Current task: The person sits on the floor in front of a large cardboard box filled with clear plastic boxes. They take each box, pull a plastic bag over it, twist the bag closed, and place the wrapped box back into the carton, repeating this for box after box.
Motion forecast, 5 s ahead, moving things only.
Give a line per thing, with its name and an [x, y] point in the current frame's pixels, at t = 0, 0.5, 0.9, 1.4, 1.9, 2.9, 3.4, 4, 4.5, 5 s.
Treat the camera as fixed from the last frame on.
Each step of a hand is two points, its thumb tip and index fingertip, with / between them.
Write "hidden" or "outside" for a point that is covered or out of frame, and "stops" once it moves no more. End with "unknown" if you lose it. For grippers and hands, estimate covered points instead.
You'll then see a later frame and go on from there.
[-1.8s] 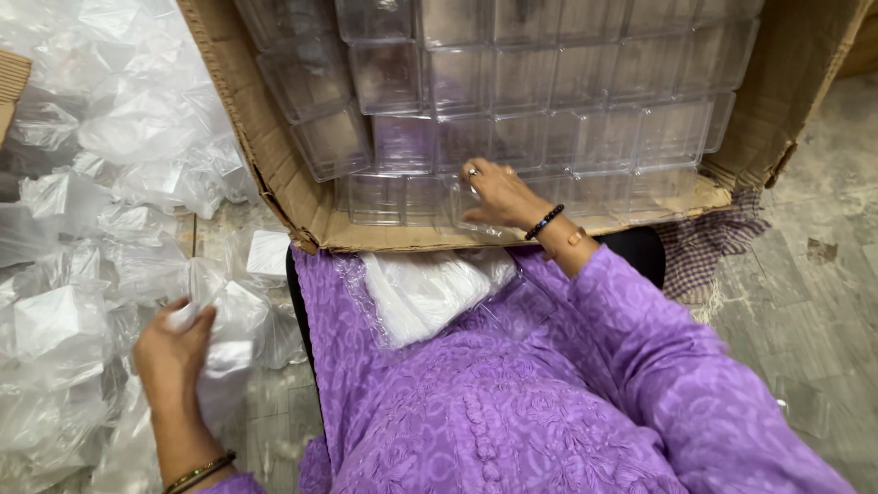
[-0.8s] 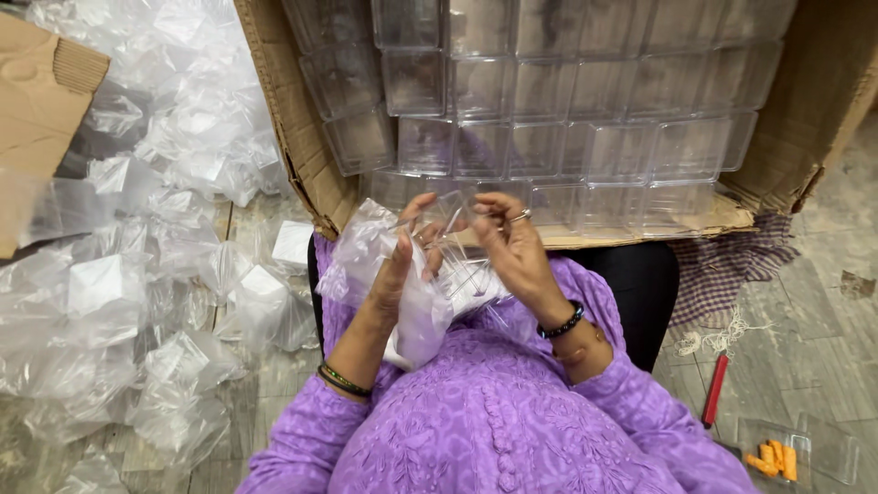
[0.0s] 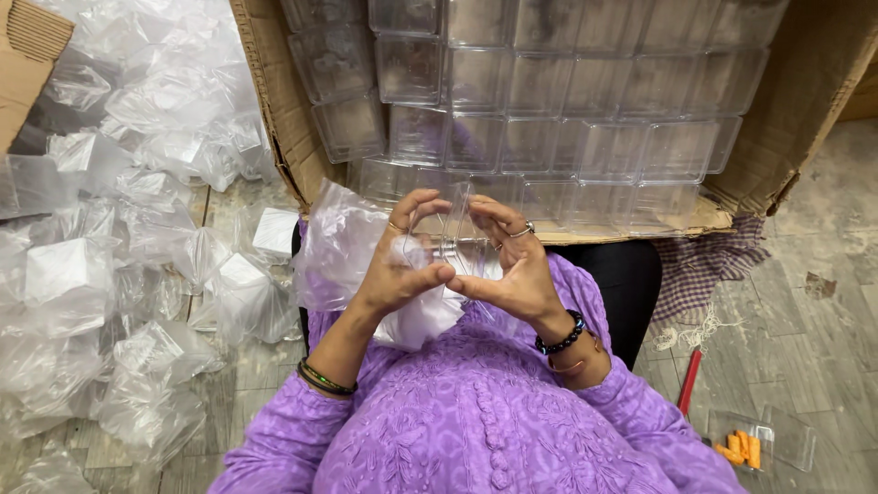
bunch of thin plastic bags: [370, 268] [392, 296] [397, 304] [380, 284] [385, 286] [359, 269] [386, 279] [385, 284] [389, 258] [377, 279]
clear plastic box: [456, 236] [462, 251] [465, 259] [459, 253] [457, 257] [468, 199] [467, 199] [467, 199] [460, 210] [451, 240]
thin plastic bag: hidden hidden hidden hidden hidden hidden [443, 279] [443, 277] [449, 241] [448, 256]
left hand: [451, 273]/[433, 194] [425, 220]/[459, 219] [438, 221]/[470, 238] [456, 292]/[445, 206] [448, 292]/[442, 207] [418, 204]/[413, 229] [432, 232]/[419, 240] [447, 239]/[439, 257] [429, 188]/[432, 176] [416, 213]/[421, 221]
right hand: [455, 283]/[476, 209] [465, 297]/[465, 223] [464, 295]/[460, 232] [469, 297]/[469, 227] [463, 300]/[471, 230] [464, 217]/[463, 194] [468, 230]/[463, 223] [482, 227]/[479, 238] [497, 195]/[497, 197] [485, 208]/[481, 206]

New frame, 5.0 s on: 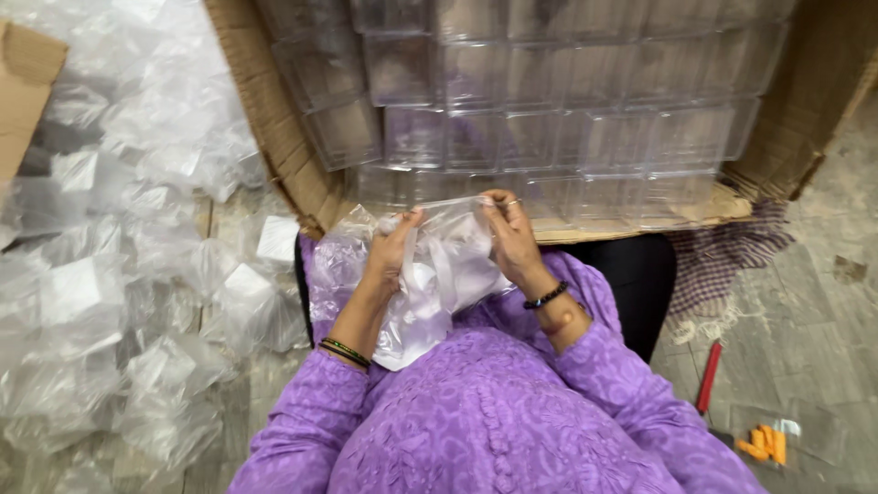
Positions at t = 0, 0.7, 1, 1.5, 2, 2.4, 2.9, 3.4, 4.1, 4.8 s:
bunch of thin plastic bags: [384, 281] [270, 356] [187, 327] [495, 206] [331, 280] [333, 282] [371, 288] [374, 288] [393, 300] [375, 276]
clear plastic box: [456, 240] [230, 269] stops
thin plastic bag: [453, 258] [229, 285] stops
clear plastic box: hidden hidden hidden hidden [438, 211] [435, 205] [436, 202] [436, 202] [436, 202] [420, 217]
thin plastic bag: hidden hidden hidden hidden hidden hidden hidden [434, 284] [439, 288] [416, 247]
left hand: [420, 213]/[425, 220] [211, 261]/[225, 273] [209, 276]/[160, 310] [594, 157]/[567, 150] [382, 222]/[377, 218] [400, 204]/[391, 186] [416, 223]/[413, 227] [430, 232]/[419, 245] [410, 252]/[426, 253] [381, 197]/[386, 195]
right hand: [490, 205]/[486, 202] [463, 255]/[470, 255] [597, 200]/[602, 200] [670, 143]/[707, 126] [475, 212]/[501, 167] [494, 207]/[513, 172] [462, 224]/[456, 212] [462, 233]/[460, 230] [473, 232]/[472, 244] [460, 193]/[459, 205]

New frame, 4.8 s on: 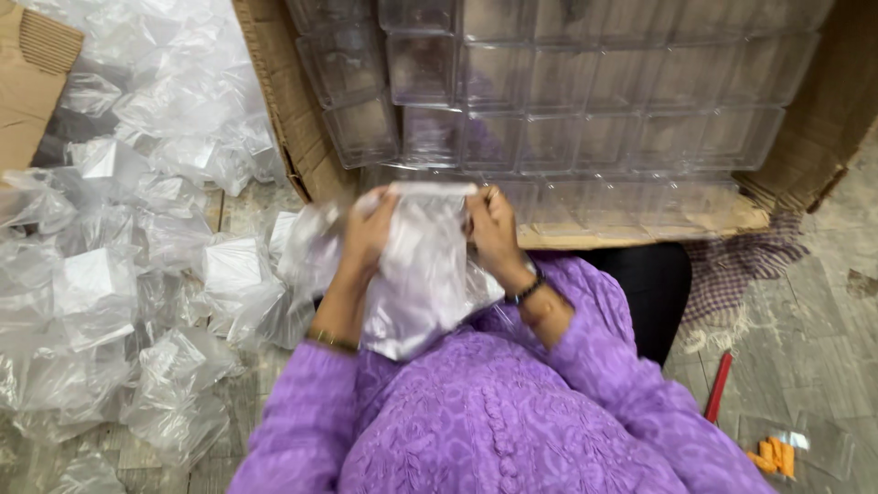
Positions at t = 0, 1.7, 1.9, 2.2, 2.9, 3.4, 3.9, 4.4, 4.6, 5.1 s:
bunch of thin plastic bags: [384, 274] [246, 325] [245, 329] [201, 335] [366, 309] [374, 273] [412, 279] [420, 291] [415, 287] [436, 295]
clear plastic box: [432, 217] [193, 251] [181, 251] stops
thin plastic bag: [428, 247] [197, 262] [183, 260] stops
thin plastic bag: hidden hidden hidden hidden hidden hidden [457, 276] [468, 287] [466, 287] [479, 294]
left hand: [392, 196]/[398, 193] [177, 249]/[200, 264] [175, 250]/[193, 267] [126, 248]/[130, 261] [384, 209]/[397, 225] [438, 190]/[433, 201] [458, 229]/[450, 219] [474, 242]/[461, 239] [475, 238]/[453, 257] [482, 249]/[487, 252]

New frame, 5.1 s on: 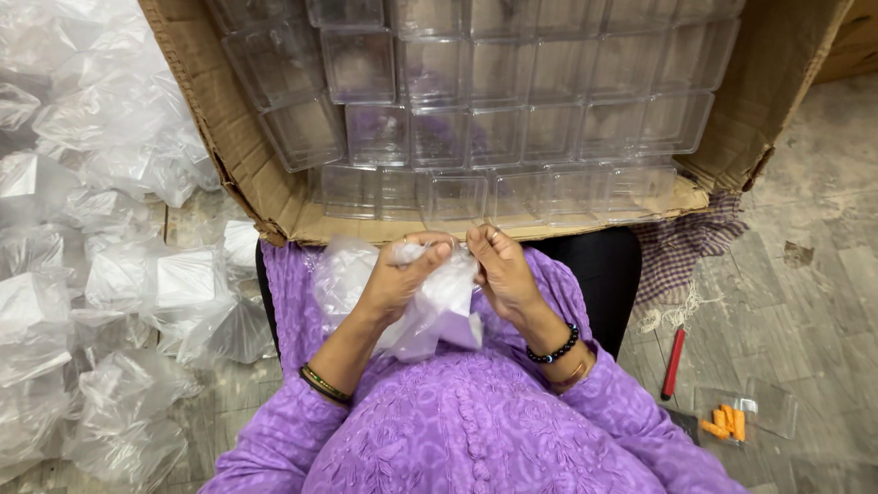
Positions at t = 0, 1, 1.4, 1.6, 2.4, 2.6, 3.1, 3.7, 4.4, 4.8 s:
bunch of thin plastic bags: [398, 295] [396, 307] [401, 266] [400, 280] [227, 368] [143, 352] [225, 293] [368, 311] [428, 310] [372, 303]
clear plastic box: [458, 199] [458, 199] [448, 202] [447, 219] [241, 260] hidden hidden hidden hidden hidden
thin plastic bag: [442, 291] [437, 290] [437, 232] [435, 237] [232, 273] hidden hidden hidden hidden hidden
clear plastic box: hidden hidden hidden hidden hidden hidden hidden [404, 261] [478, 287] [437, 265]
clear plastic lid: [772, 408] [772, 408] [772, 408] [772, 408] [772, 408] [770, 402] [764, 390] [759, 379] [556, 245] [465, 266]
left hand: [441, 246]/[447, 248] [397, 256]/[411, 268] [420, 171]/[422, 166] [416, 198]/[423, 198] [185, 289]/[185, 271] [73, 297]/[48, 293] [247, 269]/[273, 244] [383, 262]/[416, 253] [464, 297]/[482, 246] [428, 279]/[437, 230]
right hand: [476, 232]/[471, 245] [493, 243]/[493, 248] [482, 185]/[480, 186] [487, 196]/[489, 212] [481, 256]/[486, 253] [496, 288]/[511, 271] [480, 313]/[502, 302] [716, 358]/[732, 371] [512, 252]/[516, 218] [446, 301]/[460, 220]

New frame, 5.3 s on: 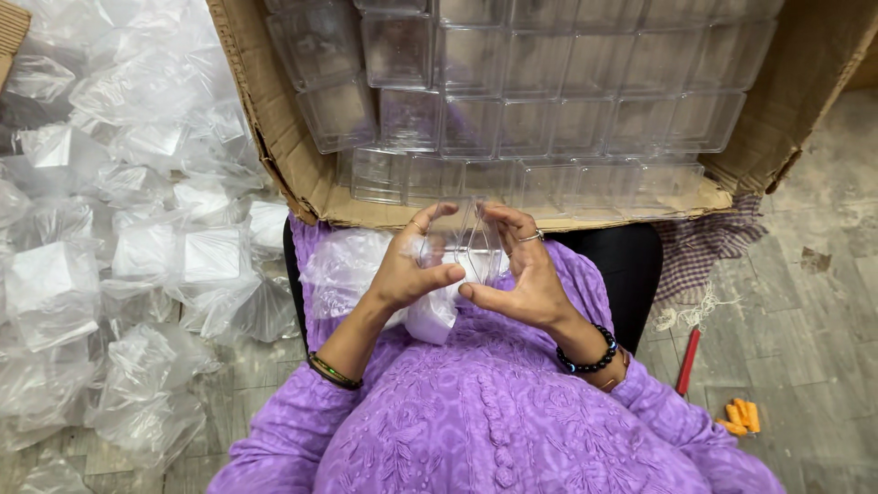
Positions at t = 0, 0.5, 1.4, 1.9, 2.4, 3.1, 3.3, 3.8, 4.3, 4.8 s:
bunch of thin plastic bags: [377, 281] [372, 284] [365, 293] [364, 290] [349, 302] [356, 307] [351, 300] [337, 290] [352, 264] [361, 266]
clear plastic box: [450, 247] [450, 246] [446, 251] [440, 257] [447, 255] [457, 254] [456, 257] [363, 266] [382, 237] [399, 244]
clear plastic lid: [477, 244] [473, 249] [476, 254] [469, 262] [465, 251] [471, 254] [470, 254] [523, 251] [570, 249] outside
left hand: [462, 272]/[453, 209] [458, 277]/[453, 221] [462, 282]/[442, 224] [441, 275]/[443, 224] [447, 250]/[431, 240] [464, 268]/[448, 239] [457, 258]/[448, 237] [345, 262]/[376, 239] [362, 240]/[394, 219] [390, 244]/[399, 231]
right hand: [467, 291]/[488, 211] [456, 300]/[475, 216] [469, 298]/[471, 232] [469, 280]/[466, 228] [476, 248]/[461, 222] [495, 246]/[464, 229] [488, 247]/[462, 233] [395, 264]/[379, 254] [468, 283]/[501, 220] [716, 471]/outside

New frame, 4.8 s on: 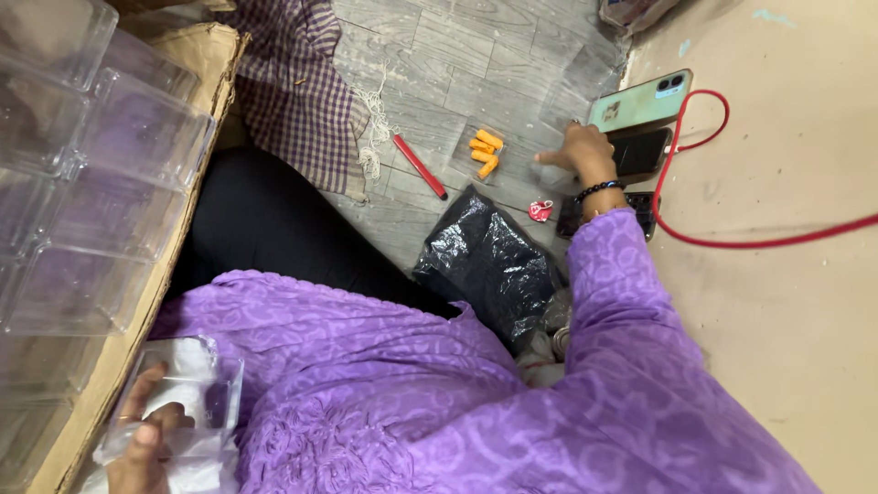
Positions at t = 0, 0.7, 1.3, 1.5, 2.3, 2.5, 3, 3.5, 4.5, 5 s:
bunch of thin plastic bags: [178, 460] [170, 462] outside outside [233, 441] outside outside outside [192, 478] [199, 457]
clear plastic box: [173, 398] [173, 404] [166, 416] [181, 449] [315, 245] [429, 95] hidden hidden hidden hidden
left hand: [157, 427]/[159, 384] [147, 431]/[150, 390] [133, 459]/[150, 392] outside/[153, 435] [235, 356]/[235, 325] [118, 458]/[134, 422] [73, 423]/[1, 410] [222, 410]/[227, 427] [175, 383]/[206, 403] [187, 367]/[220, 379]
right hand: [536, 164]/[570, 131] [530, 116]/[573, 93] [308, 174]/[304, 164] [324, 167]/[305, 142] [315, 201]/[307, 203] [405, 92]/[414, 87] [230, 347]/[165, 314] [238, 358]/[231, 356] [213, 345]/[208, 339] [208, 338]/[207, 335]

